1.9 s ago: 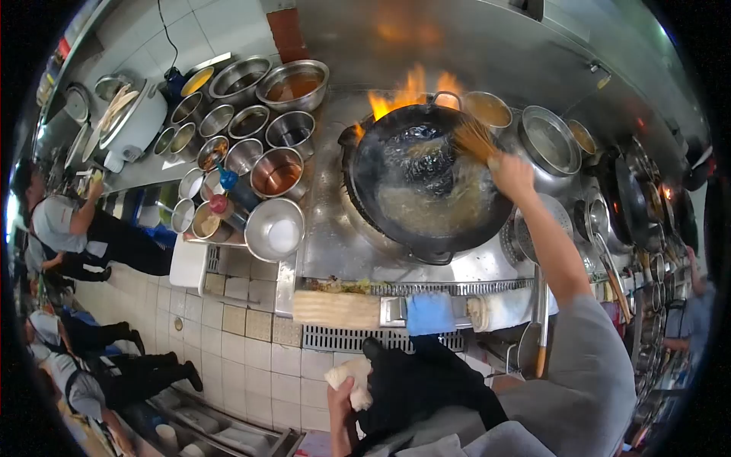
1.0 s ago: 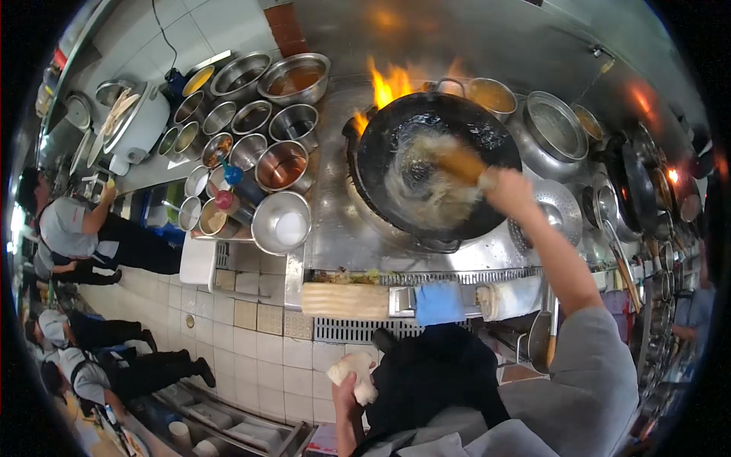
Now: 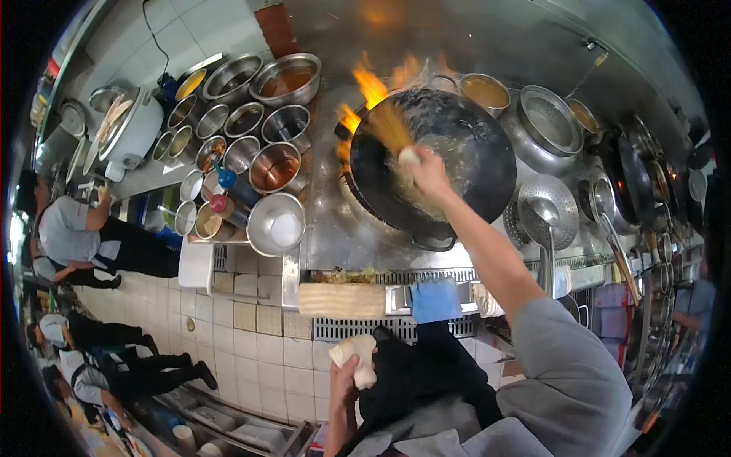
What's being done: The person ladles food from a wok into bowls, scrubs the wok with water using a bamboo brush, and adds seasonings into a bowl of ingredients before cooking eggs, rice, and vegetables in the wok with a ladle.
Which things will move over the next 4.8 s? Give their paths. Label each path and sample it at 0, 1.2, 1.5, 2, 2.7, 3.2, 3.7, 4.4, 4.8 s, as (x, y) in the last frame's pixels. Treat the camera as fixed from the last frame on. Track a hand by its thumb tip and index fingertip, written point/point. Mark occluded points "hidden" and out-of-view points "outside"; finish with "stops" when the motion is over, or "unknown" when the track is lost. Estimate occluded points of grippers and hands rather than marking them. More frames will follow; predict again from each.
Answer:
black wok: (432, 163) (432, 163) (434, 165) (431, 164) (452, 194) (445, 180) (438, 172) (431, 174) (430, 177)
bamboo wok brush: (396, 137) (486, 182) (524, 136) (524, 224) (542, 237) (546, 218) (538, 211) (526, 217) (521, 263)
rolled white cloth: (355, 358) (409, 279) (422, 254) (418, 246) (441, 297) (433, 303) (428, 307) (433, 308) (421, 266)
left hand: (355, 356)/(355, 341) (409, 264)/(414, 262) (411, 235)/(430, 243) (418, 233)/(422, 234) (442, 284)/(446, 284) (433, 290)/(439, 291) (428, 297)/(438, 293) (431, 297)/(444, 296) (425, 254)/(424, 256)
right hand: (413, 161)/(420, 149) (509, 197)/(510, 188) (559, 191)/(561, 173) (554, 279)/(554, 260) (565, 295)/(569, 273) (568, 289)/(574, 261) (562, 295)/(569, 262) (551, 303)/(561, 271) (532, 293)/(532, 284)

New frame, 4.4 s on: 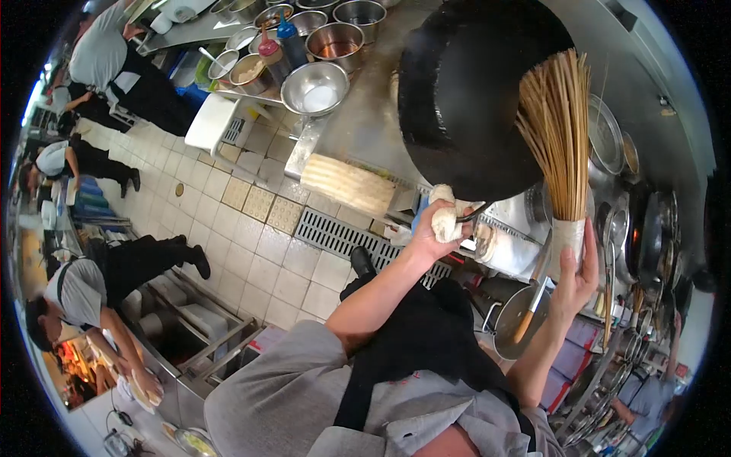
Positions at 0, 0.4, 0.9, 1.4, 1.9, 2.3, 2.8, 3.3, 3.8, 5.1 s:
bamboo wok brush: (564, 166) (531, 228) (522, 224) stops
rolled white cloth: (444, 214) (446, 171) (456, 156) (365, 278) (359, 308) (346, 314) (343, 321) (336, 318) (329, 316) (339, 339)
steel ladle with wooden handle: (541, 280) (541, 280) (559, 257) (617, 153) (664, 147) (618, 171) (646, 117) (628, 167) (629, 184) (618, 92)
metal swivel faucet: (666, 105) (666, 105) (666, 105) (666, 105) (676, 121) (678, 133) stops
left hand: (447, 201)/(459, 206) (454, 163)/(452, 163) (467, 146)/(464, 150) (367, 261)/(380, 265) (361, 293)/(368, 305) (351, 295)/(358, 306) (354, 295)/(360, 306) (349, 291)/(355, 301) (329, 304)/(338, 310) (340, 326)/(343, 332)
right hand: (570, 245)/(586, 221) (536, 255)/(537, 250) (533, 300)/(533, 298) (621, 152)/(623, 157) (650, 156)/(650, 157) (613, 179)/(612, 182) (640, 134)/(639, 136) (617, 181)/(615, 183) (630, 205)/(629, 201) (622, 107)/(626, 115)

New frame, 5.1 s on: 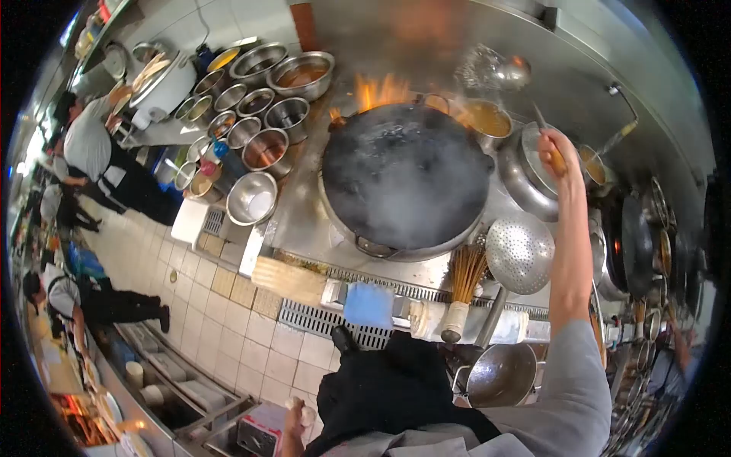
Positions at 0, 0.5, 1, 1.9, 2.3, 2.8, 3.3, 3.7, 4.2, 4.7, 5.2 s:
bamboo wok brush: (463, 291) (463, 291) (463, 291) (463, 291) (463, 291) (463, 291) (470, 221) (367, 174) (372, 142) (379, 157) (375, 198)
rolled white cloth: (300, 411) (317, 424) (321, 441) (268, 362) (266, 360) (272, 354) (264, 363) (261, 383) (248, 370) (249, 341) (254, 340)
steel ladle with wooden handle: (537, 114) hidden hidden (505, 275) (492, 311) stops
left hand: (300, 400)/(304, 405) (312, 419)/(318, 423) (320, 432)/(324, 433) (269, 354)/(278, 355) (269, 355)/(276, 359) (275, 351)/(280, 350) (267, 357)/(275, 361) (263, 378)/(269, 379) (252, 361)/(252, 358) (250, 337)/(255, 336) (256, 336)/(261, 330)
right hand: (543, 130)/(549, 138) (558, 186)/(557, 189) (560, 183)/(557, 182) (527, 341)/(510, 318) (453, 363)/(475, 348) (448, 327)/(482, 321) (484, 288)/(497, 257) (367, 198)/(378, 190) (370, 159)/(379, 154) (376, 177)/(388, 168) (381, 225)/(391, 211)

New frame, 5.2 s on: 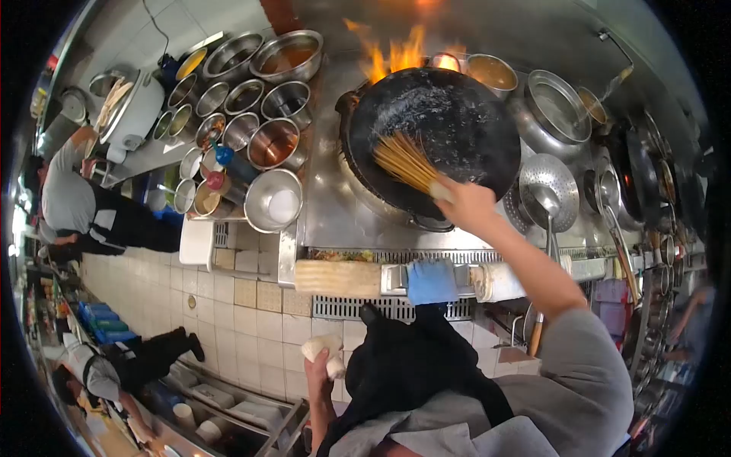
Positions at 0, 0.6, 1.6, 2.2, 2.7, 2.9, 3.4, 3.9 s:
bamboo wok brush: (415, 171) (462, 180) (444, 158) (468, 105) (446, 101) (410, 153) (429, 166) (428, 162)
rolled white cloth: (324, 354) (326, 367) (331, 383) (330, 371) (334, 362) (339, 351) (349, 346) (352, 356)
left hand: (326, 349)/(328, 341) (326, 362)/(323, 352) (332, 375)/(325, 367) (331, 362)/(325, 354) (338, 354)/(334, 346) (344, 343)/(340, 334) (353, 342)/(345, 329) (356, 353)/(348, 341)
right hand: (441, 199)/(446, 183) (486, 189)/(484, 173) (467, 172)/(466, 157) (475, 123)/(478, 120) (461, 121)/(463, 117) (437, 184)/(437, 161) (461, 192)/(462, 182) (458, 193)/(461, 177)

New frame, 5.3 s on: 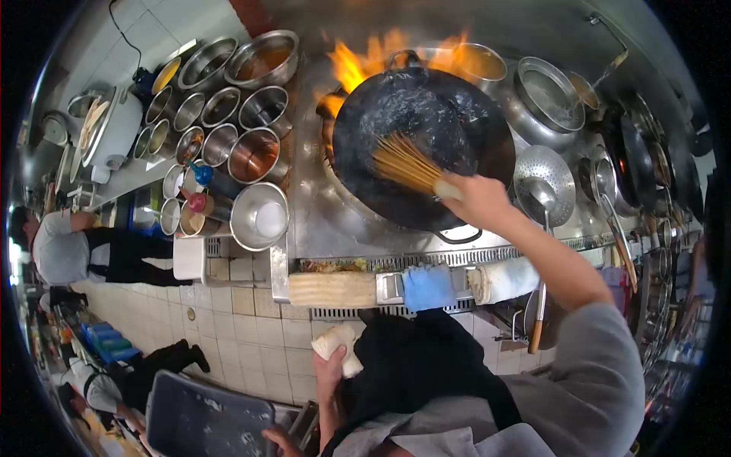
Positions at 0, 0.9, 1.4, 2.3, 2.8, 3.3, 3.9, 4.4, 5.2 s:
black wok: (423, 149) (423, 149) (423, 149) (424, 147) (421, 147) (421, 146) (420, 146) (418, 150) (401, 163)
bamboo wok brush: (417, 173) (386, 160) (403, 154) (379, 167) (447, 146) (441, 147) (513, 102) (464, 228) (525, 229)
rolled white cloth: (339, 348) (357, 346) (402, 300) (440, 236) (426, 234) (419, 233) (416, 234) (399, 257) (374, 279)
left hand: (342, 347)/(334, 334) (361, 346)/(355, 334) (407, 293)/(407, 282) (442, 224)/(441, 222) (430, 225)/(428, 223) (424, 225)/(421, 223) (416, 226)/(418, 225) (410, 257)/(405, 239) (386, 278)/(369, 256)
right hand: (451, 198)/(449, 180) (426, 181)/(423, 169) (439, 186)/(437, 164) (433, 199)/(428, 179) (482, 166)/(480, 148) (471, 169)/(469, 153) (543, 145)/(545, 131) (496, 297)/(502, 273) (544, 281)/(549, 265)

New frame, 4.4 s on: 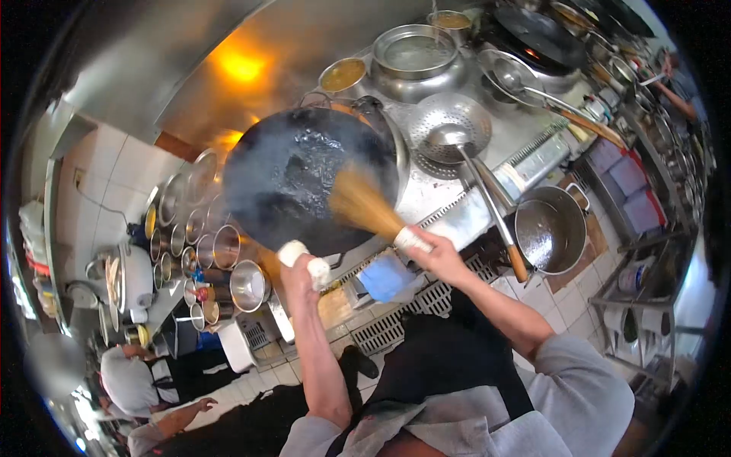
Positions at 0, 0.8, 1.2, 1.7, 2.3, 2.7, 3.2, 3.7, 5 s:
black wok: (311, 181) (308, 197) (324, 175) stops
bamboo wok brush: (377, 213) (435, 177) (439, 202) (439, 202) (439, 202) (439, 202) (439, 202) (439, 202) (302, 207)
rolled white cloth: (304, 262) (304, 286) (333, 248) (329, 275) (370, 368) (346, 348) (354, 336) (354, 343) (339, 380)
steel ladle with wooden handle: (480, 189) (480, 189) (481, 188) (451, 77) (438, 48) (427, 76) (420, 161) (477, 178) (415, 181)
left hand: (310, 258)/(302, 247) (309, 281)/(295, 272) (331, 239)/(328, 237) (325, 264)/(327, 260) (369, 361)/(361, 360) (345, 338)/(335, 336) (355, 327)/(344, 325) (356, 334)/(344, 333) (335, 372)/(330, 375)
right hand: (410, 251)/(411, 228) (456, 209)/(460, 191) (502, 240)/(508, 220) (454, 105)/(453, 105) (440, 73)/(441, 73) (451, 89)/(438, 86) (481, 201)/(455, 184) (500, 233)/(501, 209) (308, 214)/(306, 200)

